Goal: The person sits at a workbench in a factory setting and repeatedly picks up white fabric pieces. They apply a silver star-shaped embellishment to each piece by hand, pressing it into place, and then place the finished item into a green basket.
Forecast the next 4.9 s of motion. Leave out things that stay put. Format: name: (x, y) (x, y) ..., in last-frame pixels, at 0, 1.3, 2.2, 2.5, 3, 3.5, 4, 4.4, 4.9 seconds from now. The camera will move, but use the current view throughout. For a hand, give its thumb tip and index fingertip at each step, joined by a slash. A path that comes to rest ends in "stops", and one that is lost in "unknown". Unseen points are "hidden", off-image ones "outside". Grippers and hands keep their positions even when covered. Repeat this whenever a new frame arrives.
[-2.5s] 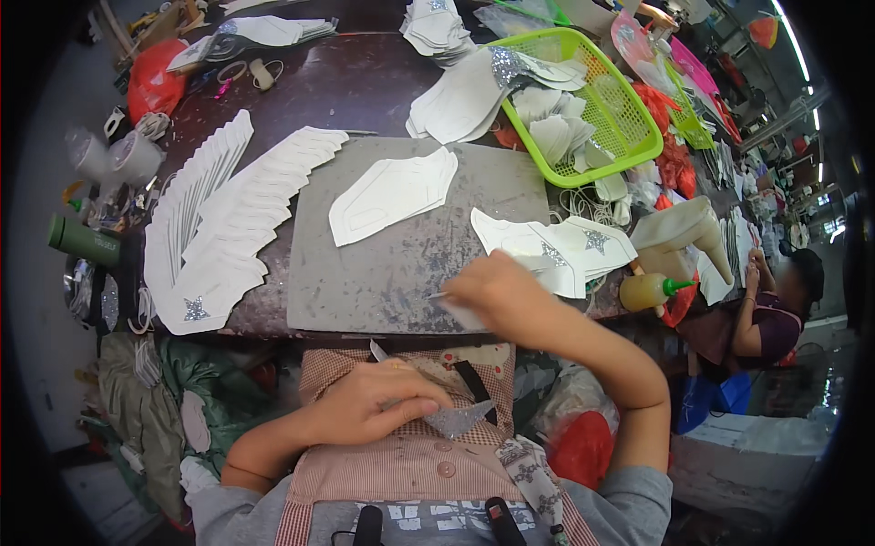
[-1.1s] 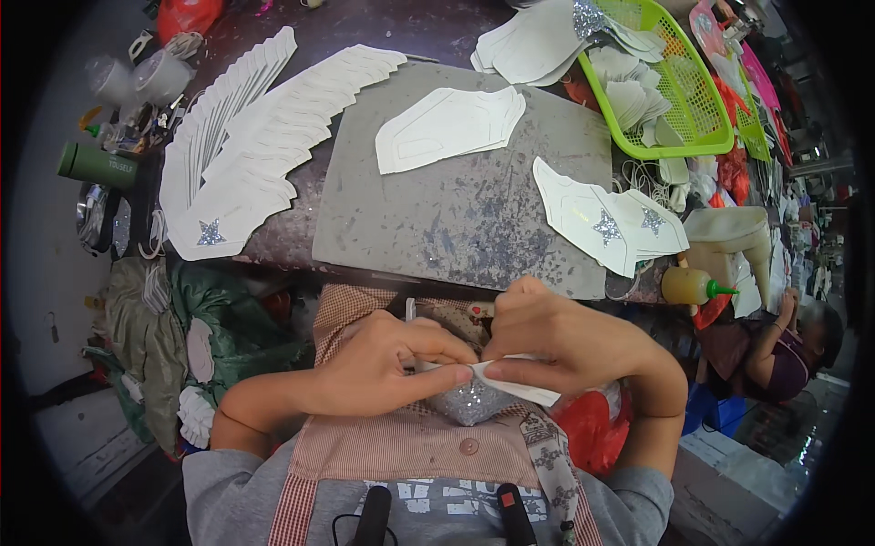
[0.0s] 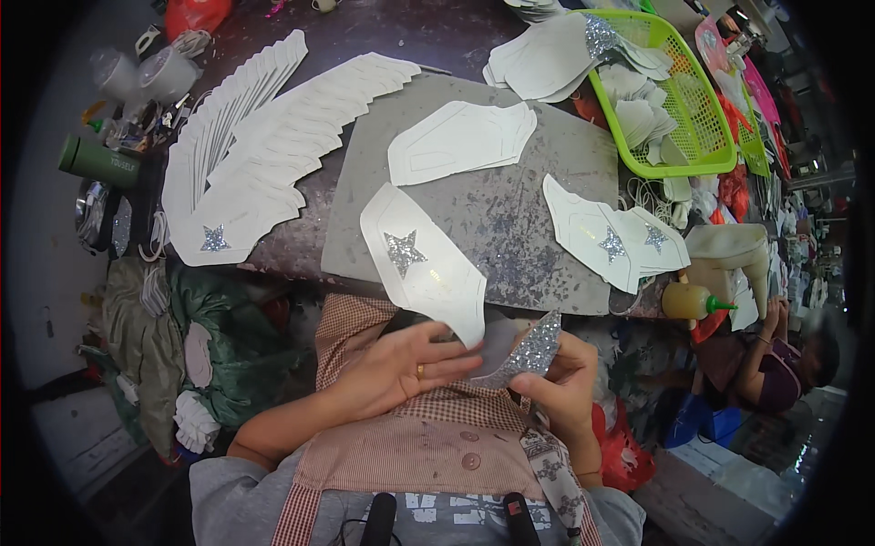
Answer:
white shoe panel with silver star: (424, 266) (422, 289) (436, 297) (444, 299) (427, 279) (430, 282) (449, 209) (644, 51) (645, 60)
silver glitter heel piece with attached white panel: (526, 355) (504, 352) (513, 360) (510, 362) (491, 359) (470, 374) (488, 344) (595, 34) (601, 35)
plain white shoe panel: (461, 141) (461, 141) (461, 141) (461, 141) (461, 141) (461, 141) (461, 141) (461, 141) (488, 137)
left hand: (439, 345)/(457, 325) (465, 352)/(439, 379) (465, 387)/(450, 376) (462, 391)/(454, 374) (470, 368)/(460, 321) (462, 367)/(453, 320) (469, 350)/(463, 253) (365, 210)/(318, 136) (485, 178)/(482, 117)
right hand: (506, 386)/(512, 348) (485, 382)/(498, 333) (493, 383)/(500, 351) (492, 378)/(497, 357) (473, 376)/(485, 372) (485, 359)/(488, 361) (494, 316)/(490, 297) (621, 38)/(622, 43) (660, 162)/(650, 153)

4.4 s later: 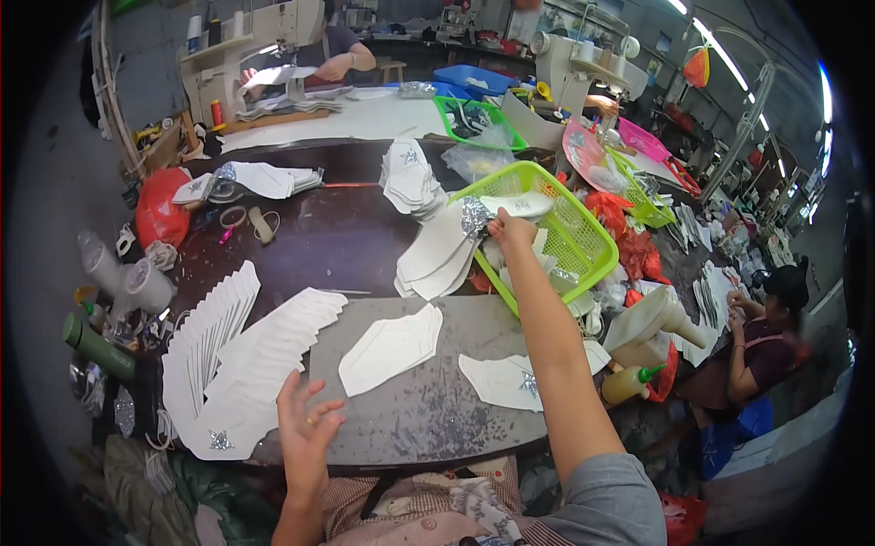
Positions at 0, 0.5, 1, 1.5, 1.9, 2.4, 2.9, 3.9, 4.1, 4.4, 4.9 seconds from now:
plain white shoe panel: (391, 348) (411, 342) (388, 362) (358, 424) (358, 424) (358, 424) (360, 427) (353, 468) (371, 433) (401, 432) (400, 431)
silver glitter heel piece: hidden hidden hidden (438, 397) (399, 439) (444, 456) (456, 471) (441, 507) (434, 498) (415, 490) (416, 498)
left hand: (337, 421)/(293, 373) (418, 372)/(403, 325) (376, 392)/(378, 345) (429, 402)/(440, 382) (416, 432)/(416, 420) (445, 471)/(440, 430) (423, 424)/(421, 415) (432, 494)/(434, 486) (428, 474)/(419, 459) (411, 497)/(414, 499) (414, 496)/(413, 494)
right hand: (498, 205)/(500, 208) (530, 322)/(524, 316) (570, 272)/(575, 272) (442, 441)/(449, 416) (443, 437)/(445, 438) (469, 442)/(463, 434) (483, 460)/(472, 452) (452, 490)/(443, 481) (452, 476)/(441, 468) (452, 483)/(440, 475) (441, 496)/(438, 495)

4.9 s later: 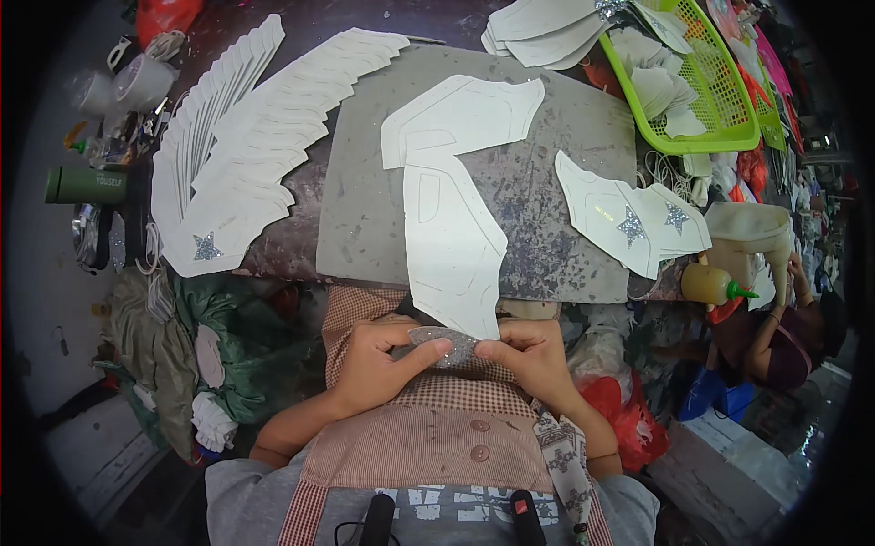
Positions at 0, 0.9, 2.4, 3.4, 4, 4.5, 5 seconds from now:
plain white shoe panel: (453, 246) (457, 263) (447, 363) hidden hidden hidden (409, 371)
silver glitter heel piece: (446, 347) (455, 357) (515, 391) (516, 315) (492, 422) (481, 423) (477, 433)
white shoe panel with silver star: (608, 216) (608, 216) (562, 248) (610, 260) (538, 349) (549, 335) (544, 343)
stack of white star panels: (674, 221) (674, 221) (638, 208) (609, 214) stops
left hand: (446, 348)/(444, 340) (448, 339)/(444, 357) (493, 377)/(501, 365) (529, 294)/(521, 281) (474, 402)/(498, 348) (468, 406)/(467, 382) (469, 415)/(466, 398)
right hand: (479, 350)/(475, 346) (466, 352)/(458, 329) (548, 227)/(555, 209) (659, 265)/(650, 264) (538, 342)/(538, 328) (498, 395)/(497, 388) (501, 411)/(496, 403)

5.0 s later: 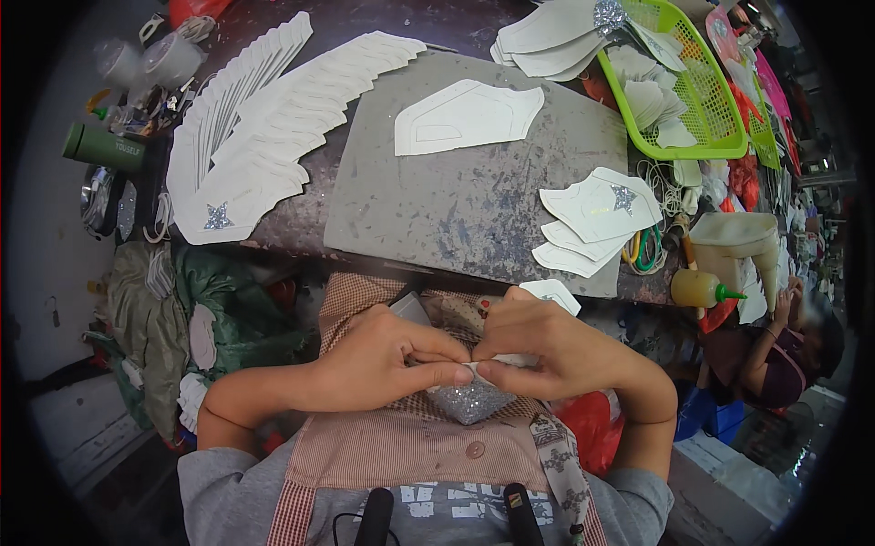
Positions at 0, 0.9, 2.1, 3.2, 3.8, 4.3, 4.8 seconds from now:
plain white shoe panel: (410, 308) hidden hidden (298, 316) (332, 316) (332, 318) hidden
silver glitter heel piece: (469, 399) (464, 319) (448, 332) (419, 423) (410, 461) (411, 459) (447, 415)
white shoe panel with silver star: (536, 321) (394, 244) (393, 245) (440, 369) (442, 454) (460, 457) (453, 331)
left hand: (462, 380)/(460, 366) (419, 339)/(419, 311) (432, 325)/(430, 293) (398, 421)/(423, 365) (405, 473)/(393, 443) (406, 472)/(401, 434) (409, 392)/(408, 372)
right hand: (493, 376)/(489, 368) (449, 343)/(449, 315) (451, 335)/(461, 318) (465, 384)/(452, 337) (441, 451)/(433, 443) (442, 448)/(437, 440) (624, 308)/(610, 288)

